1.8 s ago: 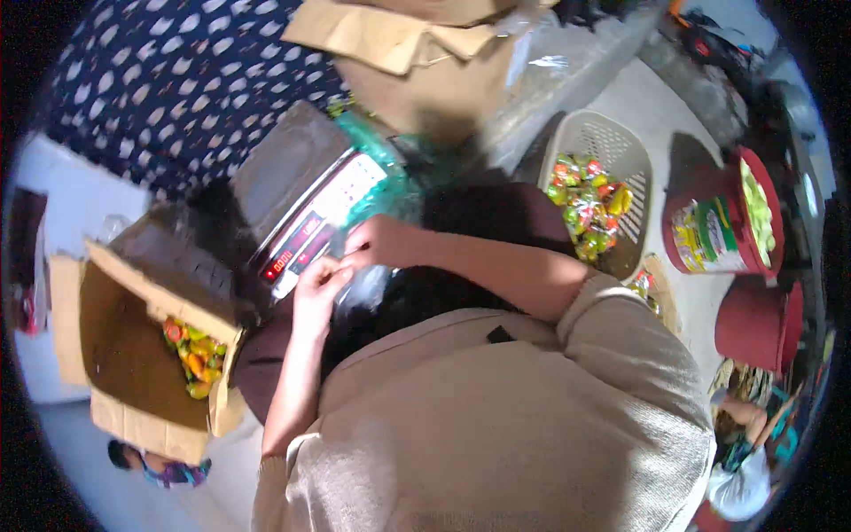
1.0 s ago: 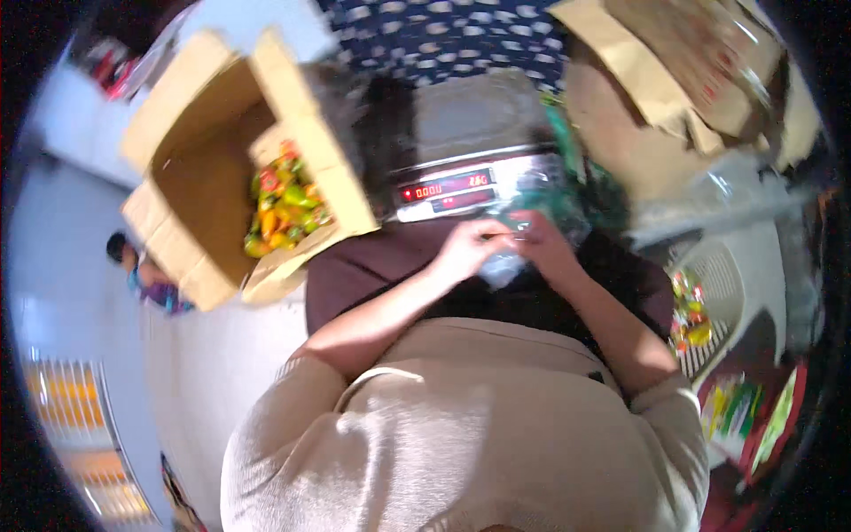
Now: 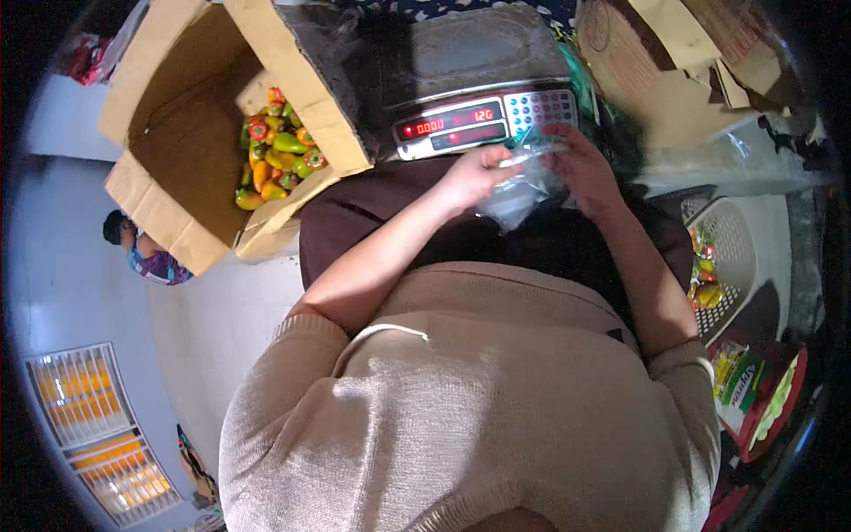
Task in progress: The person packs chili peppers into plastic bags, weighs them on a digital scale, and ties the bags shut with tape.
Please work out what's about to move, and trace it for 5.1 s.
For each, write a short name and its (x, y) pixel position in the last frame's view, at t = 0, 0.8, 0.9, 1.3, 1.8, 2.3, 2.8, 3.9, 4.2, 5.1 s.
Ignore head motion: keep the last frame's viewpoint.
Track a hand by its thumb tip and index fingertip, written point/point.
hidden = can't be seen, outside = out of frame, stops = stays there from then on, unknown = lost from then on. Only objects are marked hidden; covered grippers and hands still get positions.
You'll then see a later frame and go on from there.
clear plastic bag: (525, 173) (529, 174) (524, 172) (511, 168) (513, 172) (513, 160) (523, 156) (494, 155) (471, 172) (495, 182)
green chili pepper: (289, 144) (289, 144) (289, 144) (289, 144) (256, 151) (209, 165) (515, 146) (509, 151) (510, 161) (512, 188)
left hand: (519, 167)/(520, 165) (512, 173)/(520, 164) (503, 177)/(518, 163) (444, 195)/(462, 171) (298, 148)/(299, 126) (204, 162)/(203, 140) (499, 134)/(518, 143) (493, 152)/(500, 141) (490, 194)/(490, 183) (504, 200)/(512, 179)
right hand: (553, 153)/(545, 131) (558, 148)/(556, 122) (552, 156)/(544, 130) (570, 170)/(547, 155) (573, 175)/(550, 158) (561, 171)/(537, 138) (516, 189)/(502, 152) (506, 206)/(486, 168) (499, 204)/(484, 166) (538, 133)/(533, 111)

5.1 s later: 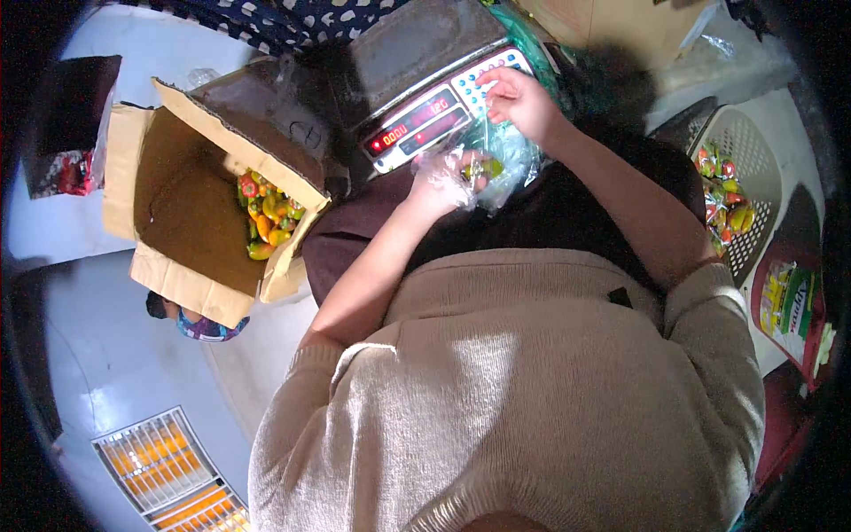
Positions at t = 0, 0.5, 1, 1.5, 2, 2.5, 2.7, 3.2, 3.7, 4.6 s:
clear plastic bag: (465, 170) (463, 159) (481, 164) (474, 167) (466, 169) (467, 146) (467, 153) (470, 143) (464, 146) (467, 151)
yellow-green chili pepper: hidden hidden hidden hidden (219, 218) (452, 173) (436, 165) (454, 162) (469, 144) (490, 147)
left hand: (482, 184)/(484, 161) (496, 189)/(499, 174) (226, 208)/(229, 202) (280, 197)/(260, 198) (231, 221)/(211, 216) (455, 178)/(458, 156) (450, 172)/(434, 153) (474, 175)/(455, 136) (471, 167)/(457, 137) (481, 167)/(477, 140)
right hand: (489, 106)/(476, 86) (473, 196)/(468, 182) (511, 151)/(488, 143) (509, 162)/(482, 147) (493, 193)/(457, 165) (482, 184)/(447, 148) (486, 179)/(450, 140) (482, 184)/(447, 142) (480, 195)/(435, 163) (472, 218)/(433, 191)

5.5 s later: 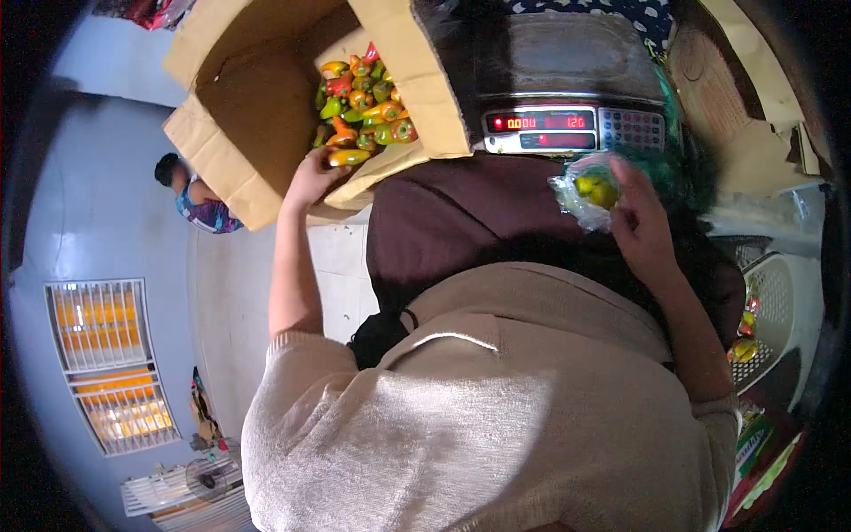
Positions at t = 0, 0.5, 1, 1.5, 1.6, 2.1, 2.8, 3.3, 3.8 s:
clear plastic bag: (589, 190) (612, 190) (615, 184) (604, 188) (600, 191) (594, 71) (604, 45) (597, 35) (597, 35)
green chili pepper: (586, 185) hidden hidden hidden hidden (594, 134) (575, 28) hidden hidden
yellow-green chili pepper: (602, 194) (621, 200) (620, 205) (620, 209) (623, 215) (621, 117) (593, 42) stops
orange chili pepper: (348, 157) (564, 219) (611, 173) (609, 177) (608, 184) (623, 94) hidden hidden hidden
left hand: (342, 168)/(334, 149) (565, 204)/(563, 205) (599, 184)/(603, 155) (612, 192)/(606, 159) (609, 200)/(610, 168) (348, 78)/(361, 58) (369, 125)/(370, 125) (357, 121)/(358, 116) (327, 127)/(296, 123)
right hand: (623, 214)/(612, 161) (590, 228)/(580, 184) (576, 226)/(568, 184) (542, 244)/(528, 210) (550, 245)/(535, 207) (621, 25)/outside (636, 90)/(627, 42) (690, 132)/(714, 108) (681, 140)/(693, 108)

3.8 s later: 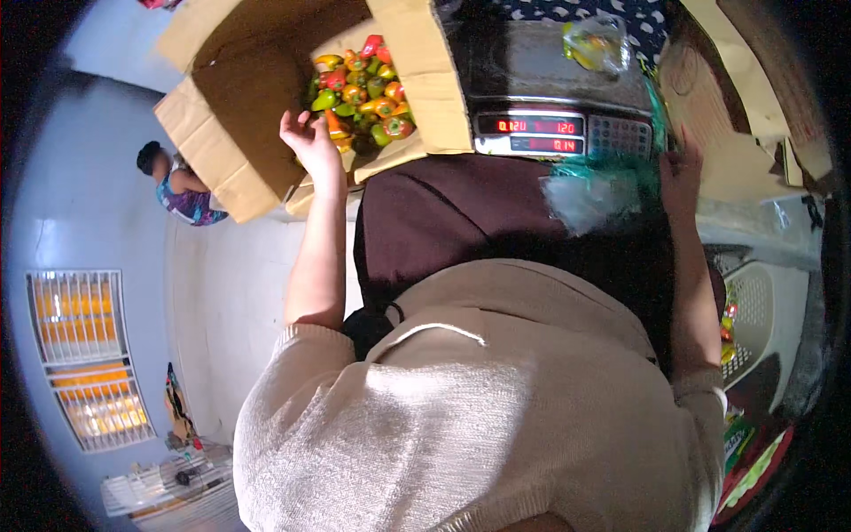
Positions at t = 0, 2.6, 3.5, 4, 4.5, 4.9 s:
clear plastic bag: (596, 45) (681, 65) (615, 50) (671, 178) (586, 222) (572, 223)
green chili pepper: hidden hidden hidden (646, 242) (546, 267) (538, 284)
yellow-green chili pepper: (585, 52) hidden (616, 68) (686, 238) (590, 258) (572, 284)
right hand: (666, 151)/(681, 122) (701, 133)/(706, 116) (685, 129)/(685, 114) (660, 157)/(636, 151) (620, 202)/(595, 209) (604, 244)/(581, 242)

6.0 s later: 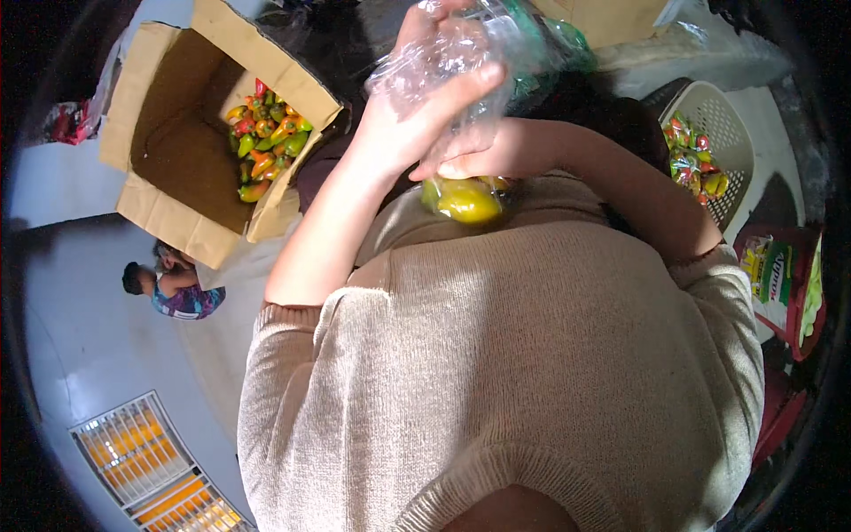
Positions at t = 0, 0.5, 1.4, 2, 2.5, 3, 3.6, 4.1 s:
clear plastic bag: (459, 120) (500, 163) (489, 111) (506, 139) (499, 94) (497, 88) (496, 186) (498, 198)
green chili pepper: hidden hidden (457, 126) (473, 114) (486, 105) (473, 90) (482, 201) (477, 209)
yellow-green chili pepper: (465, 201) (454, 206) (455, 149) (455, 109) hidden hidden hidden hidden
orange chili pepper: hidden hidden (423, 73) (492, 151) (435, 92) (472, 126) (528, 185) (521, 193)
left hand: (496, 67)/(489, 34) (511, 147)/(511, 122) (440, 92)/(445, 74) (421, 93)/(463, 92) (418, 97)/(458, 90) (461, 149)/(467, 115) (320, 77)/(332, 94) (454, 153)/(459, 113)
right hand: (442, 181)/(423, 182) (476, 212)/(448, 199) (483, 62)/(456, 30) (508, 78)/(449, 29) (505, 42)/(474, 25) (491, 43)/(455, 31) (469, 165)/(452, 156) (475, 162)/(448, 131)

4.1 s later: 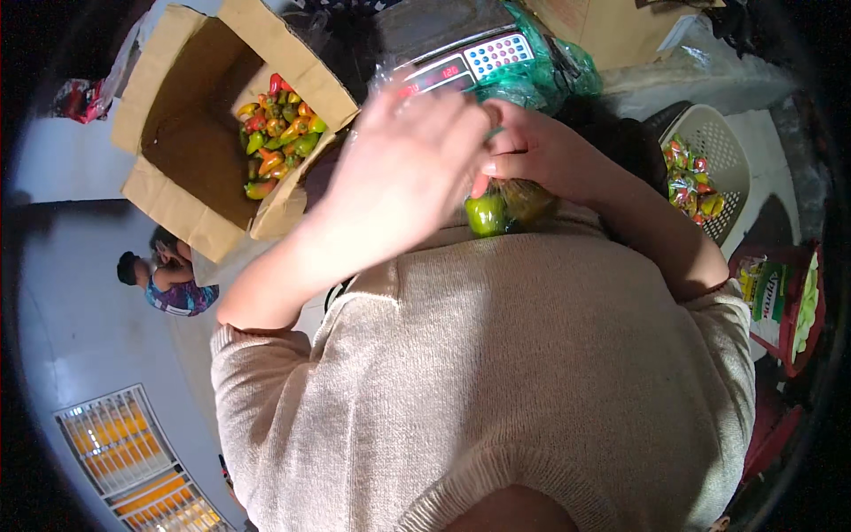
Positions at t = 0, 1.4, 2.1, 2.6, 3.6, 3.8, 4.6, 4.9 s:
clear plastic bag: (508, 205) (374, 79) (449, 151) (454, 175) (489, 157) (486, 158) (511, 141) (509, 151)
green chili pepper: (488, 214) (349, 96) (488, 148) hidden hidden hidden hidden hidden
orange chili pepper: (529, 201) hidden hidden (449, 196) hidden hidden hidden hidden
left hand: (470, 161)/(477, 123) (420, 76)/(455, 80) (412, 133)/(410, 129) (404, 136)/(399, 128) (490, 136)/(482, 128) (490, 133)/(482, 127) (499, 131)/(500, 127) (500, 137)/(494, 134)
right hand: (488, 170)/(462, 141) (427, 58)/outside (489, 144)/(476, 86) (477, 201)/(452, 144) (489, 157)/(494, 98) (486, 158)/(477, 105) (511, 169)/(510, 163) (515, 175)/(519, 173)

